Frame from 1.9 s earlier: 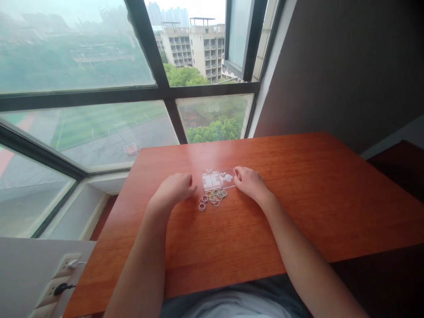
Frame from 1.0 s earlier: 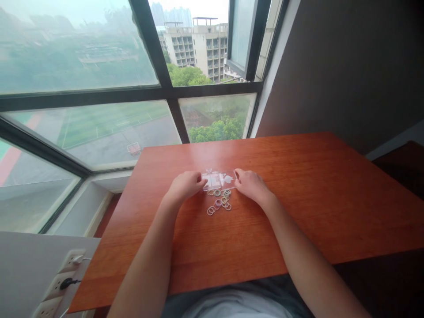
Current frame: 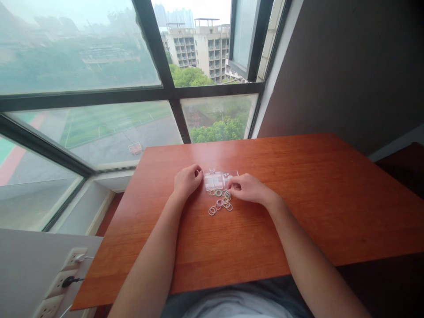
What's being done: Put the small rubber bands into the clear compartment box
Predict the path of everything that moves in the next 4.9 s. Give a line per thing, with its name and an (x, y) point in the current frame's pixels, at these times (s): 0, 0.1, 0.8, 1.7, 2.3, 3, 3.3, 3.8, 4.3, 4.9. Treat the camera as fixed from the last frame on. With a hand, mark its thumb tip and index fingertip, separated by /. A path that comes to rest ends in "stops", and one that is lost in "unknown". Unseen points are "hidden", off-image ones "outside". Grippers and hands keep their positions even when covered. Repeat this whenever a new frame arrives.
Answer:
small pale rubber band: hidden hidden hidden hidden hidden (227, 193) (227, 193) (226, 193) (226, 189) (225, 174)
left hand: (202, 173)/(201, 173) (202, 173)/(201, 174) (206, 178)/(201, 189) (206, 174)/(203, 181) (206, 172)/(202, 181) (205, 173)/(202, 179) (206, 171)/(202, 179) (208, 170)/(202, 180) (207, 169)/(201, 180) (213, 173)/(217, 170)
right hand: (231, 191)/(229, 192) (232, 195)/(230, 195) (234, 187)/(230, 186) (233, 182)/(228, 183) (232, 180)/(228, 180) (233, 194)/(231, 195) (233, 193)/(231, 196) (231, 195)/(227, 196) (229, 193)/(226, 195) (228, 177)/(227, 177)

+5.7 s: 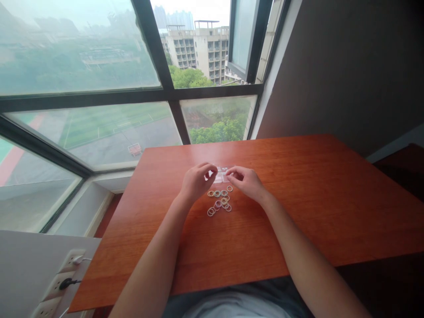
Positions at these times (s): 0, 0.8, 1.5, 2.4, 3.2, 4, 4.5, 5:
small pale rubber band: (217, 171) (205, 168) hidden hidden hidden hidden hidden hidden
small pale rubber band: hidden (224, 193) (224, 193) (223, 175) (216, 171) (205, 168) hidden hidden
left hand: (213, 173)/(215, 174) (203, 168)/(204, 168) (203, 169)/(204, 168) (217, 177)/(223, 174) (213, 173)/(215, 173) (203, 170)/(205, 168) stops
right hand: (228, 178)/(227, 177) (228, 182)/(226, 182) (228, 196)/(224, 197) (227, 180)/(226, 180) (230, 178)/(229, 178) (229, 181)/(227, 182) (220, 195)/(218, 193) (222, 192)/(218, 192)

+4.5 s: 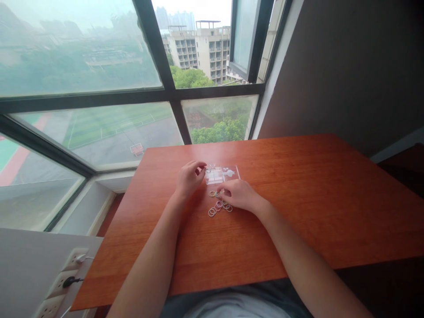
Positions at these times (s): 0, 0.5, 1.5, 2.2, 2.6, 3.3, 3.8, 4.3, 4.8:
small light blue rubber band: (219, 193) (219, 189) (224, 178) (206, 167) (206, 167) hidden hidden hidden hidden
small white rubber band: (231, 189) (231, 189) (231, 189) (231, 189) (231, 189) (229, 186) (224, 177) (225, 177) (207, 167)
left hand: (204, 169)/(207, 168) (205, 170)/(207, 168) (220, 179)/(225, 180) (204, 167)/(206, 166) (204, 169)/(205, 166) (208, 169)/(211, 168) (214, 174)/(218, 171) (220, 180)/(226, 179) (206, 168)/(207, 168)
right hand: (221, 195)/(219, 193) (223, 192)/(219, 192) (227, 182)/(224, 181) (227, 183)/(225, 183) (231, 182)/(229, 182) (233, 189)/(231, 191) (229, 181)/(227, 182) stops

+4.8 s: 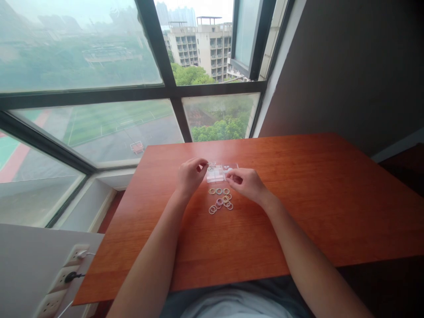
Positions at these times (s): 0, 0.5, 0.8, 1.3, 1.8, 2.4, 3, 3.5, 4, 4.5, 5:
small pale rubber band: hidden hidden (226, 191) (225, 191) (226, 189) (226, 175) (227, 176) (206, 164) (208, 165) hidden hidden
left hand: (207, 166)/(208, 166) (205, 167)/(207, 164) (204, 167)/(206, 165) (205, 167)/(207, 166) (205, 168)/(208, 166) (209, 171)/(213, 168) (223, 178)/(227, 179) (203, 165)/(204, 165) stops
right hand: (230, 180)/(228, 181) (229, 183)/(227, 183) (228, 183)/(227, 183) (230, 194)/(226, 195) (229, 193)/(227, 195) (230, 180)/(229, 180) (231, 180)/(228, 179) (232, 180)/(228, 178) (232, 181)/(228, 180) (231, 186)/(227, 187) (231, 187)/(226, 188)

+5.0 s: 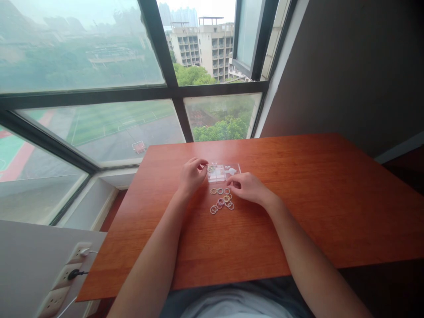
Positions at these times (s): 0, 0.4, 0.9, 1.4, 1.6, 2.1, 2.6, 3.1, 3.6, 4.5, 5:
small light green rubber band: hidden hidden hidden (220, 191) (220, 191) (220, 191) (220, 191) (220, 191) (220, 190) (227, 174) (227, 173)
left hand: (206, 167)/(208, 165) (208, 167)/(210, 167) (207, 168)/(209, 167) (208, 169)/(209, 168) (207, 169)/(208, 168) (206, 167)/(208, 168) (214, 162)/(215, 162) (209, 166)/(211, 166) (206, 169)/(209, 169) (220, 171)/(221, 173) (224, 176)/(226, 177)
right hand: (232, 187)/(228, 188) (232, 187)/(227, 188) (231, 187)/(227, 187) (231, 187)/(227, 187) (231, 187)/(227, 187) (232, 186)/(228, 187) (231, 187)/(227, 187) (230, 189)/(226, 189) (223, 192)/(222, 189) (229, 176)/(230, 176) (230, 176)/(229, 174)

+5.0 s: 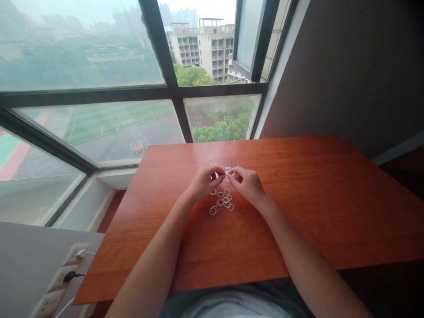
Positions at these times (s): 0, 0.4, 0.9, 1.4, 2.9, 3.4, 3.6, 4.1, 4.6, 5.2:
small light green rubber band: (227, 174) (205, 166) (207, 169) hidden hidden hidden hidden hidden hidden hidden
small pale yellow rubber band: hidden (227, 192) (227, 192) (228, 192) (233, 186) (232, 187) (230, 187) (230, 179) (227, 179) (209, 166)
left hand: (224, 177)/(225, 178) (203, 166)/(204, 166) (204, 167)/(205, 167) (206, 167)/(207, 167) (215, 172)/(217, 171) (205, 169)/(206, 168) (208, 170)/(208, 168) (219, 173)/(220, 173) (229, 180)/(227, 182) (207, 166)/(208, 167)
right hand: (230, 177)/(229, 175) (229, 179)/(228, 178) (230, 184)/(228, 184) (231, 190)/(230, 190) (235, 185)/(234, 184) (235, 186)/(236, 186) (234, 187)/(234, 186) (233, 180)/(233, 181) (230, 180)/(230, 179) (230, 182)/(229, 182)

